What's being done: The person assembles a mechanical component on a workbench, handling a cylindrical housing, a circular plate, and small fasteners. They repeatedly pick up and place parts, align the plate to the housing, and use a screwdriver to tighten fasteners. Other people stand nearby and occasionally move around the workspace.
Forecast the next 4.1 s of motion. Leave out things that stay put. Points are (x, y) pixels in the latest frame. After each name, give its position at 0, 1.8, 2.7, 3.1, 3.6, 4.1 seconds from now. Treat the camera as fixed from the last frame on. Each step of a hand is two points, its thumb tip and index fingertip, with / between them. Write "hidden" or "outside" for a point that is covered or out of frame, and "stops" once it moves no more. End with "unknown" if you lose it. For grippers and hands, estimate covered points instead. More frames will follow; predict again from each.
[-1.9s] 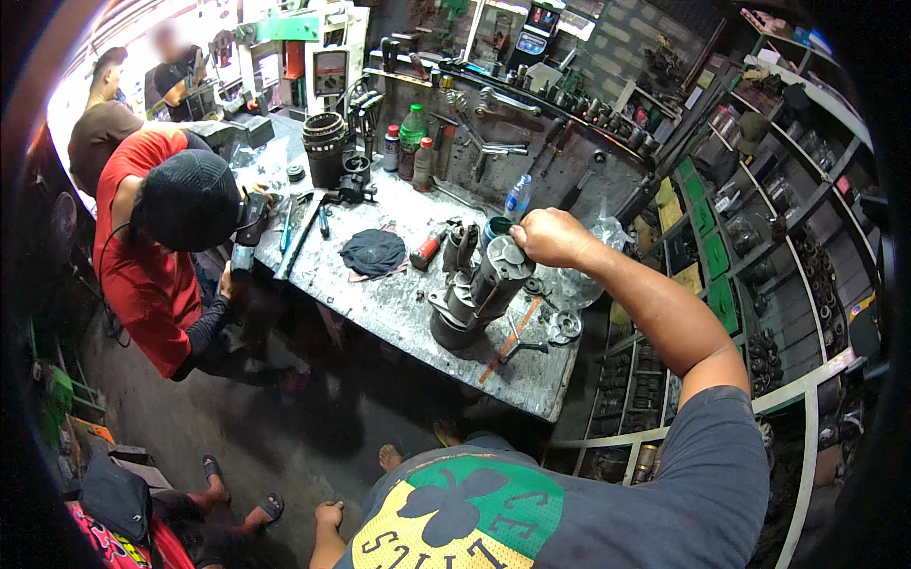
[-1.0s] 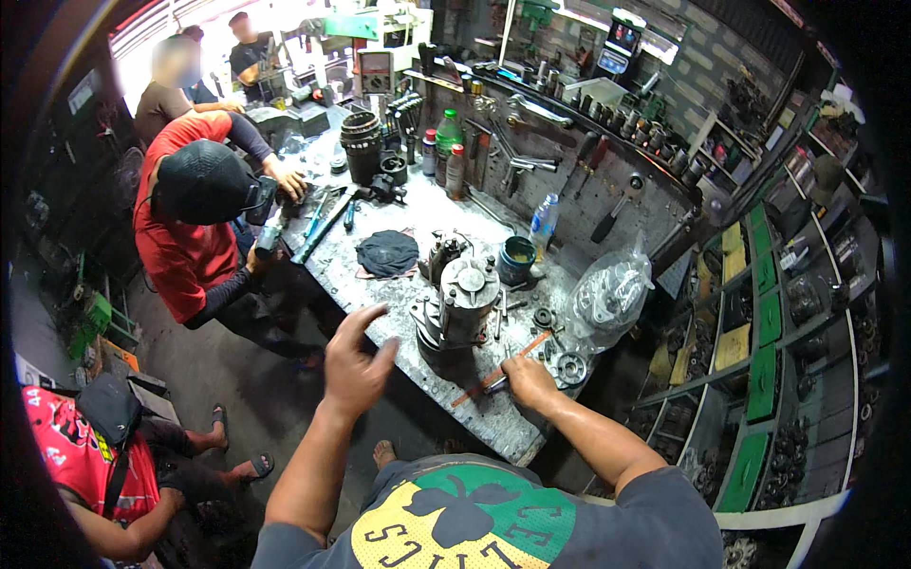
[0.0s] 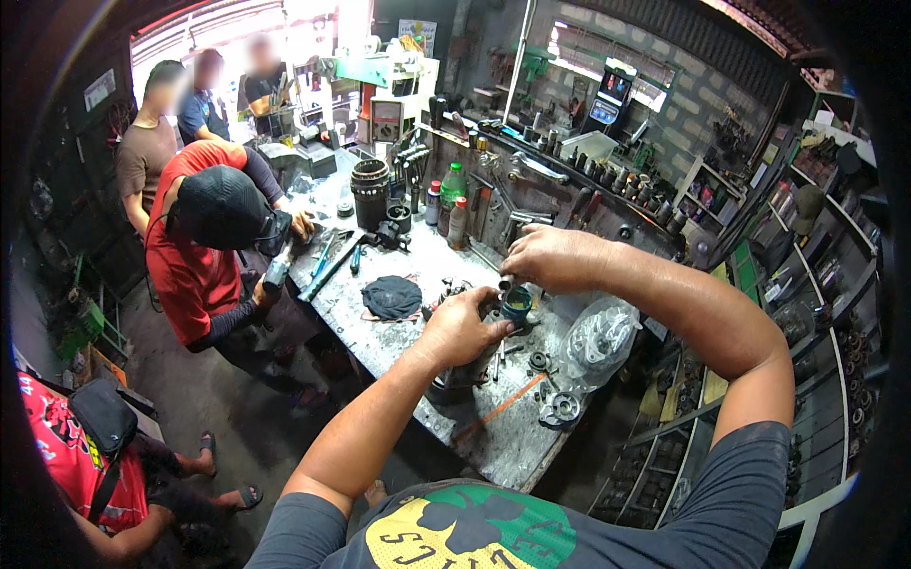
Y-shaped socket wrench: (508, 280) (515, 280) (520, 271) (522, 267) (504, 260) (498, 260)
left hand: (510, 328)/(492, 296) (506, 303)/(512, 292) (507, 302)/(511, 294) (509, 294)/(512, 286) (511, 297)/(512, 293) (510, 297)/(505, 295)
right hand: (527, 283)/(508, 284) (510, 250)/(516, 247) (503, 253)/(513, 239) (527, 260)/(537, 257) (513, 232)/(506, 213) (533, 264)/(498, 253)

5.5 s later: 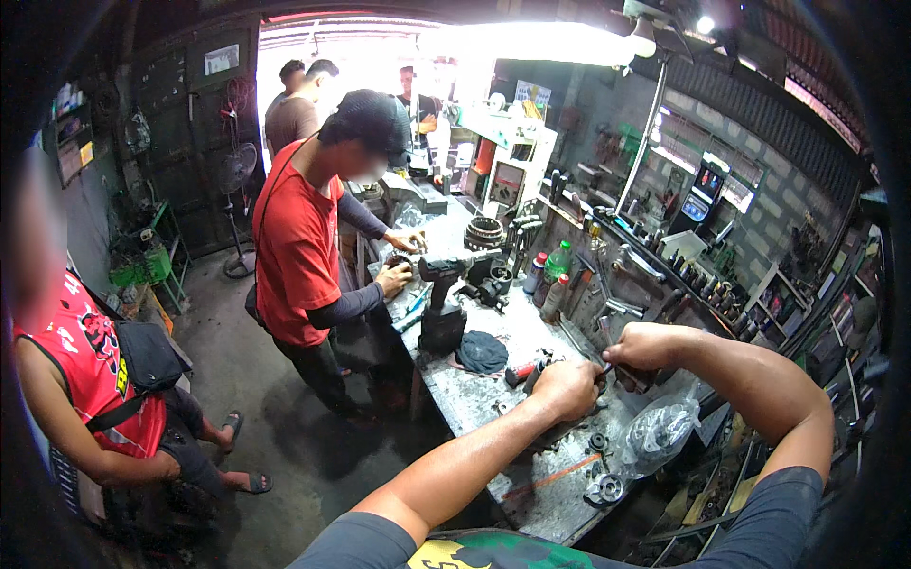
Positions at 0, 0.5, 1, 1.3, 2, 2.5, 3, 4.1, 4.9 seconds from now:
Y-shaped socket wrench: (619, 368) (603, 354) (612, 370) (616, 370) (607, 365) (614, 378) (610, 375) (630, 358) (584, 395)
left hand: (594, 387)/(594, 382) (595, 386)/(597, 377) (597, 384)/(592, 382) (588, 388)/(588, 384) (597, 389)/(593, 385) (588, 389)/(582, 386) (596, 388)/(591, 384) (577, 406)/(568, 390) (561, 411)/(561, 399)
right hand: (611, 356)/(623, 370) (602, 366)/(621, 366) (617, 379)/(612, 371) (628, 378)/(607, 378) (615, 379)/(621, 374) (601, 385)/(603, 375) (616, 383)/(609, 375) (622, 360)/(617, 353) (594, 395)/(581, 397)

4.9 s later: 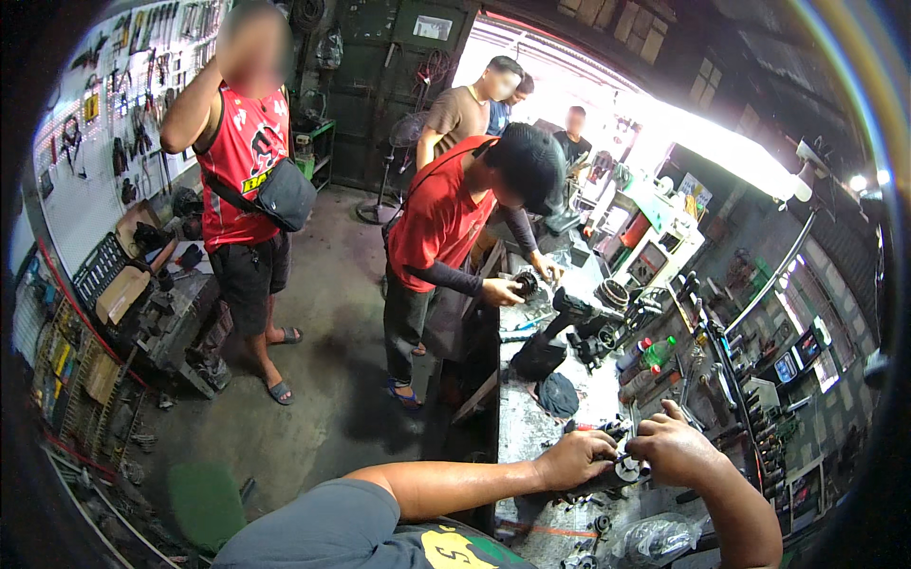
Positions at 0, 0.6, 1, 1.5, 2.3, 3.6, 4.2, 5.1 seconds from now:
Y-shaped socket wrench: (636, 458) (632, 442) (646, 445) (651, 453) (653, 456) (654, 469) (647, 454) (654, 463)
left hand: (608, 466)/(613, 455) (617, 471)/(634, 431) (620, 487)/(631, 450) (622, 472)/(621, 461) (621, 472)/(624, 465) (616, 472)/(623, 467) (614, 475)/(621, 474) (611, 477)/(619, 475)
right hand: (645, 462)/(633, 459) (636, 458)/(633, 441) (633, 454)/(646, 446) (650, 443)/(648, 426) (650, 437)/(666, 449) (659, 463)/(645, 444) (649, 450)/(655, 452) (657, 460)/(644, 440)

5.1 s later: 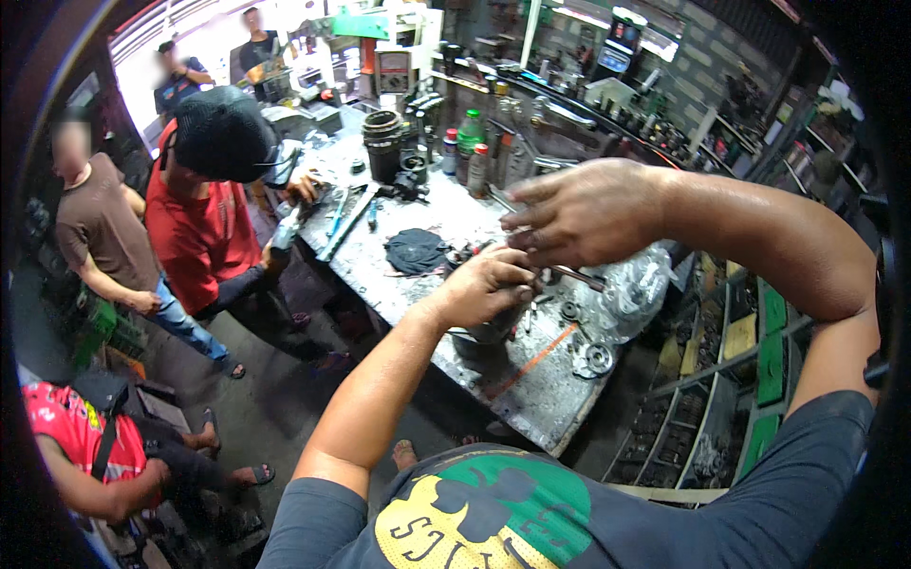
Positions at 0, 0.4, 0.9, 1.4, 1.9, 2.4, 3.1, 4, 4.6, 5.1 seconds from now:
Y-shaped socket wrench: (555, 267) (532, 243) (523, 238) (511, 259) (513, 255) (517, 257) (518, 249) (525, 273) (546, 284) (550, 289)
left hand: (528, 300)/(535, 289) (538, 297)/(538, 290) (538, 300)/(542, 256) (536, 305)/(537, 255) (540, 296)/(539, 254) (540, 292)/(538, 254) (543, 301)/(539, 269) (526, 306)/(519, 257) (543, 308)/(537, 247) (543, 298)/(533, 259)
right hand: (556, 262)/(522, 253) (538, 252)/(564, 250) (578, 270)/(544, 265) (518, 276)/(536, 263) (524, 274)/(537, 264) (526, 274)/(540, 261) (508, 261)/(529, 264) (549, 285)/(539, 281) (559, 282)/(553, 277) (545, 293)/(542, 278)

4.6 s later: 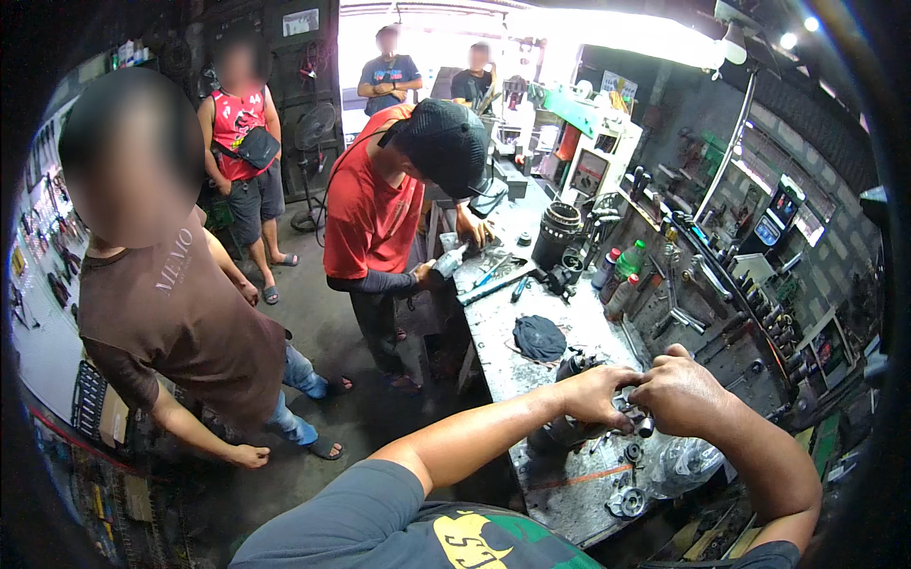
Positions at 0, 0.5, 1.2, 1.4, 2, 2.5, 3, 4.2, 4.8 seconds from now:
Y-shaped socket wrench: (638, 414) (638, 420) (645, 427) (642, 429) (643, 425) (636, 403) (639, 420) (672, 372) (645, 375)
left hand: (622, 433)/(643, 382) (627, 425)/(636, 390) (612, 438)/(631, 389) (627, 433)/(631, 392) (613, 434)/(634, 384) (620, 432)/(634, 391) (630, 431)/(636, 392) (639, 387)/(640, 368) (636, 386)/(634, 382)
right hand: (648, 416)/(645, 411) (633, 421)/(636, 408) (640, 415)/(637, 411) (641, 418)/(638, 407) (648, 413)/(641, 413) (645, 413)/(643, 406) (633, 419)/(638, 406) (676, 374)/(666, 369) (656, 377)/(650, 373)

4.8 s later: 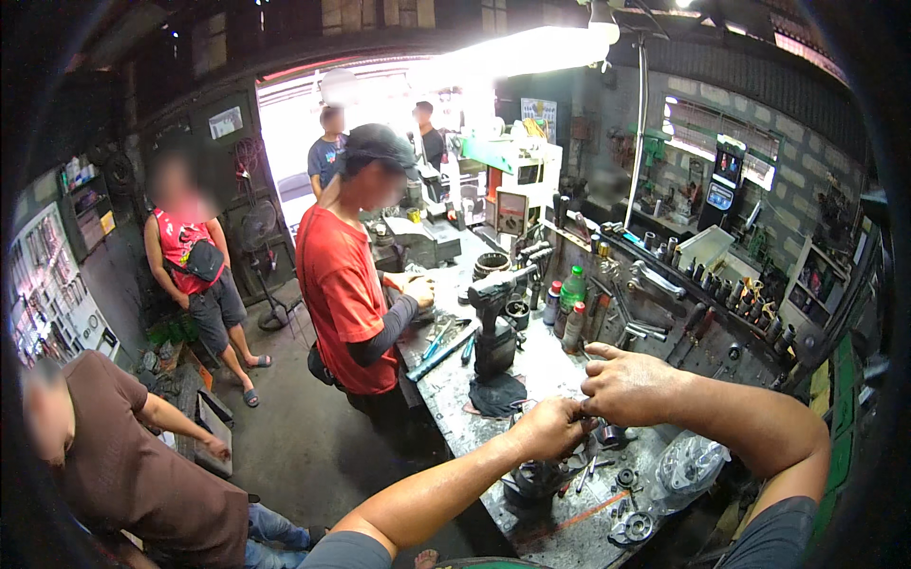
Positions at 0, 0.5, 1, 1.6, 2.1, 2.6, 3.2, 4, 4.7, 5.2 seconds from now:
Y-shaped socket wrench: (595, 414) (591, 418) (607, 423) (606, 416) (608, 423) (600, 413) (588, 448) (581, 469) (605, 490) (632, 421)
left hand: (592, 424)/(592, 420) (586, 431)/(589, 433) (600, 429)/(608, 424) (611, 434)/(616, 430) (613, 433)/(615, 430) (609, 430)/(613, 416) (573, 475)/(577, 457) (573, 486)/(604, 448) (589, 489)/(606, 456) (599, 430)/(609, 418)
right hand: (608, 412)/(600, 410) (585, 421)/(593, 408) (610, 425)/(617, 418) (617, 419)/(622, 410) (623, 426)/(630, 411) (615, 418)/(619, 406) (603, 455)/(601, 451) (600, 473)/(604, 465) (594, 485)/(611, 471) (639, 421)/(632, 414)

